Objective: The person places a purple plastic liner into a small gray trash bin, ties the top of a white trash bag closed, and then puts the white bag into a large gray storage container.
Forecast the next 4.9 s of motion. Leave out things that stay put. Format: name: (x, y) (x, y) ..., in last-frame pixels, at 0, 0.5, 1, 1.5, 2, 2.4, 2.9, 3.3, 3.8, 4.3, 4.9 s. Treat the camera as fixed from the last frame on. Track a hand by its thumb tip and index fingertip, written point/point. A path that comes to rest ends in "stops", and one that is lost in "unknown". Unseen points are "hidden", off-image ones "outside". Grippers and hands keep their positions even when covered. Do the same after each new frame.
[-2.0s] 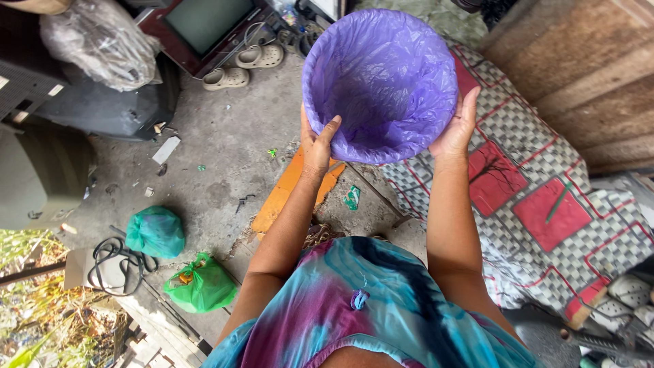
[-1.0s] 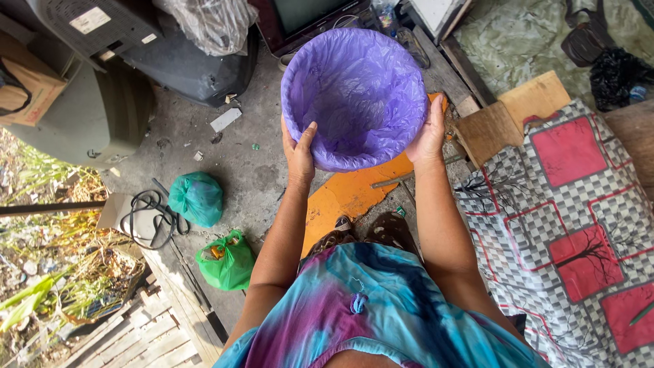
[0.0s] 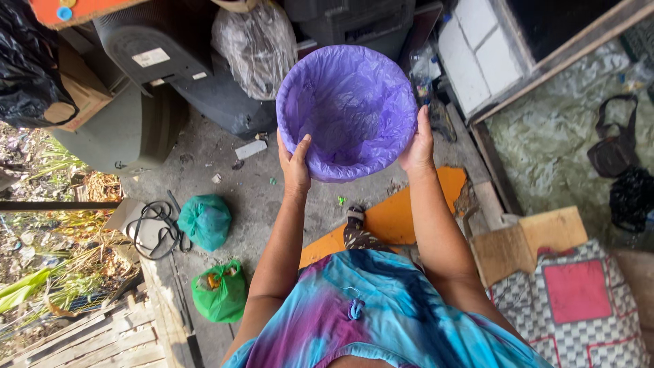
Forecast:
small gray basket with purple liner: (347, 112) (356, 67) (359, 9) outside outside outside outside outside outside outside outside
left hand: (308, 139)/(290, 118) (322, 94)/(301, 77) (321, 31)/(302, 11) outside outside outside outside outside outside outside outside
right hand: (428, 106)/(395, 97) (437, 49)/(404, 45) outside outside outside outside outside outside outside outside outside

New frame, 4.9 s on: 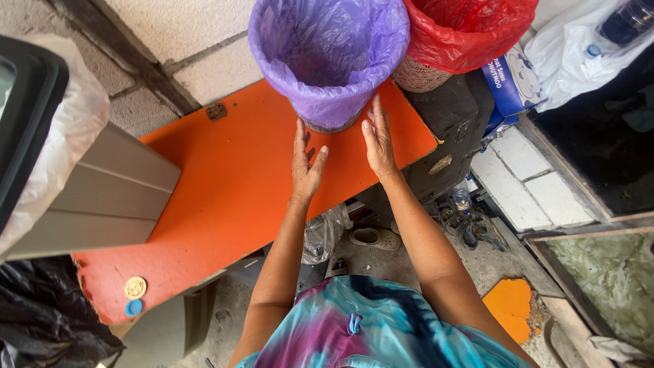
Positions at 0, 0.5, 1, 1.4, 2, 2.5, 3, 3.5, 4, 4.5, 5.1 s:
large gray trash bin: (82, 174) (82, 174) (82, 174) (82, 174) (82, 174) (82, 174) (82, 174) (82, 174) (82, 174) (82, 174) (78, 151)
black and gray-green swing lid: (25, 112) (25, 112) (25, 112) (25, 112) (25, 112) (25, 112) (25, 112) (25, 112) (25, 112) (25, 112) (2, 115)
white plastic trash bag: (67, 133) (67, 133) (67, 133) (67, 133) (67, 133) (67, 133) (67, 133) (67, 133) (67, 133) (67, 133) (54, 138)
left hand: (325, 149)/(298, 119) (308, 188)/(280, 169) (284, 233)/(256, 216) (257, 261)/(232, 247) (193, 288)/(171, 273) (150, 299)/(134, 281) (123, 291)/(113, 273) (94, 261)/(82, 245) (57, 243)/(48, 226) (36, 210)/(39, 192) (48, 177)/(51, 161)
right hand: (367, 122)/(376, 96) (347, 157)/(347, 132) (327, 190)/(317, 168) (304, 207)/(291, 189) (241, 229)/(231, 212) (211, 240)/(205, 221) (192, 230)/(188, 212) (170, 201)/(167, 184) (155, 190)/(152, 172) (146, 186)/(146, 164) (121, 187)/(129, 161)

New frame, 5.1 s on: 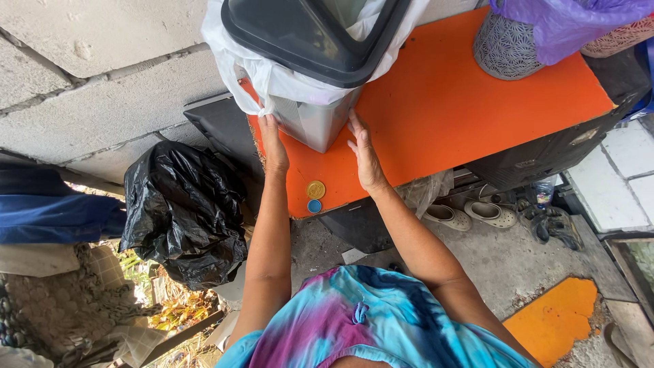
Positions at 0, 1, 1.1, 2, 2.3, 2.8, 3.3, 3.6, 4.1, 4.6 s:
large gray trash bin: (315, 92) (376, 118) (381, 120) (435, 133) (478, 154) (518, 192) (567, 244) (585, 273) (617, 351) outside
black and gray-green swing lid: (317, 33) (399, 47) (405, 47) (452, 66) (504, 90) (554, 132) (630, 188) outside outside outside
white plastic trash bag: (286, 77) (342, 103) (349, 104) (415, 130) (478, 153) (534, 199) (612, 261) (636, 286) outside outside
left hand: (269, 116)/(262, 103) (312, 109)/(318, 90) (322, 104)/(324, 85) (375, 123)/(363, 102) (414, 141)/(402, 117) (452, 177)/(441, 153) (503, 217)/(497, 190) (533, 246)/(528, 220) (573, 308)/(571, 289) outside
right hand: (369, 132)/(355, 108) (475, 112)/(442, 82) (491, 103)/(461, 70) (542, 111)/(510, 83) (584, 146)/(555, 115) (625, 201)/(596, 170) outside/(653, 233) outside outside outside

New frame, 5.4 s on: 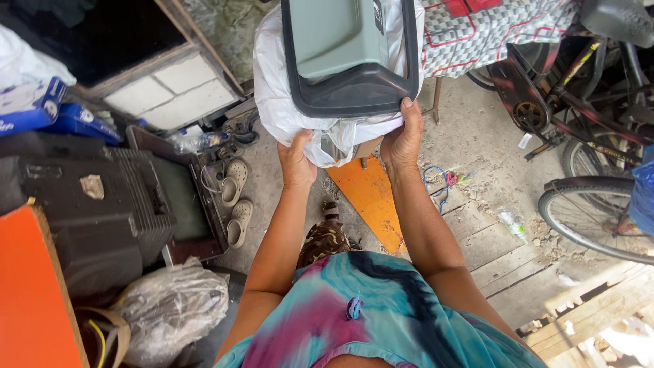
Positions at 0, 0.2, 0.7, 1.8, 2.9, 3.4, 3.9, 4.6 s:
large gray trash bin: (347, 121) (361, 104) (388, 76) (445, 11) outside outside stops
black and gray-green swing lid: (349, 53) (370, 30) outside outside outside outside outside outside
white plastic trash bag: (312, 121) (323, 100) (351, 61) outside outside outside stops
left hand: (307, 132)/(300, 116) (321, 106)/(315, 90) (350, 66)/(345, 44) outside outside outside outside outside
right hand: (407, 101)/(397, 85) (428, 82)/(418, 65) (469, 53)/(465, 33) outside outside outside outside outside

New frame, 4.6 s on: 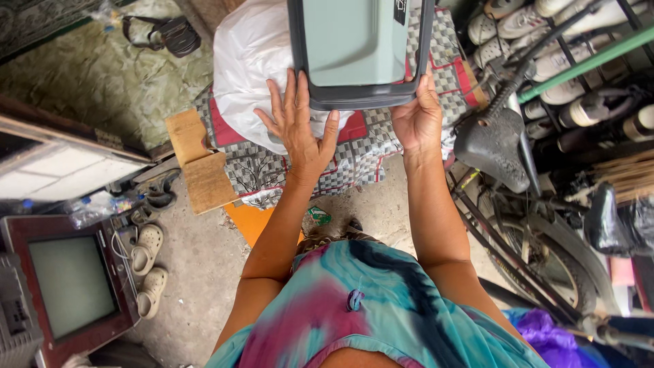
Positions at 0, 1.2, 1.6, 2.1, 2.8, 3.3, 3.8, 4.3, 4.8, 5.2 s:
large gray trash bin: (281, 87) (281, 87) (281, 87) (281, 87) (281, 87) (281, 87) (243, 105) (270, 60) (325, 4) (331, 15)
black and gray-green swing lid: (360, 49) (438, 68) (428, 65) (443, 71) (429, 55) stops
white plastic trash bag: (261, 74) (261, 74) (261, 74) (261, 74) (261, 74) (261, 74) (244, 65) (270, 31) outside outside
left hand: (337, 110)/(300, 76) (403, 117)/(386, 89) (407, 101)/(386, 84) (404, 98)/(384, 82) (370, 142)/(369, 115) (240, 165)/(228, 145) (216, 98)/(203, 89) (244, 79)/(237, 71) (291, 56)/(278, 46) (292, 44)/(266, 27)
right hand: (427, 78)/(424, 58) (463, 122)/(467, 110) (451, 103)/(453, 95) (453, 104)/(466, 104) (424, 95)/(422, 85) (345, 77)/(347, 64) (309, 62)/(313, 51) (325, 43)/(326, 36) (371, 10)/(370, 3) (384, 0)/outside

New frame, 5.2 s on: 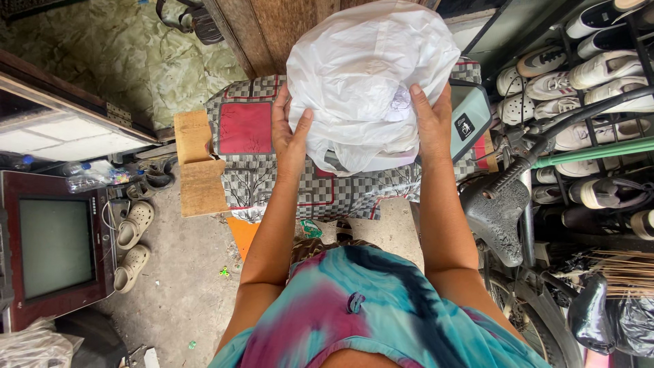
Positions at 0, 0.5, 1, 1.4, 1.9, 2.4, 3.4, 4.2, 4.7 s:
white plastic trash bag: (370, 86) (366, 87) (359, 91) (358, 92) (351, 93) (343, 93) (314, 95) (269, 125) (260, 139)
left hand: (310, 110)/(286, 86) (328, 97)/(292, 62) (307, 97)/(286, 68) (297, 92)/(287, 66) (324, 112)/(313, 92) (276, 94)/(277, 65) (270, 108)/(260, 74) (206, 145)/(228, 133) (207, 156)/(203, 149)
right hand: (414, 88)/(430, 68) (410, 72)/(441, 56) (414, 78)/(410, 87) (395, 80)/(416, 65) (393, 79)/(395, 78) (382, 70)/(404, 62) (307, 86)/(311, 76) (226, 136)/(222, 127) (250, 131)/(255, 118)

